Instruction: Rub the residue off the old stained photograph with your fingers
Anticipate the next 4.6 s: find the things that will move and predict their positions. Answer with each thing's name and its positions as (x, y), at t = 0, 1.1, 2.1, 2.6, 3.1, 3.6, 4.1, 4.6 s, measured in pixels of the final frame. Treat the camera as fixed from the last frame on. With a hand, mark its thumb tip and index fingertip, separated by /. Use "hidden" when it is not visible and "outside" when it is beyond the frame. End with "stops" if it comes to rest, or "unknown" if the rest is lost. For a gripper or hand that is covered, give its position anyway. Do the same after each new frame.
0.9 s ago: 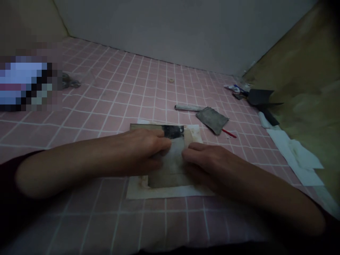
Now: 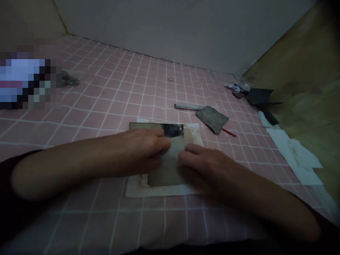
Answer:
right hand: (187, 169)/(186, 176) (187, 162)/(191, 169) (189, 170)/(189, 175) (181, 165)/(183, 173) (188, 168)/(188, 174) (188, 167)/(189, 172) (183, 166)/(188, 173) (190, 160)/(193, 165)

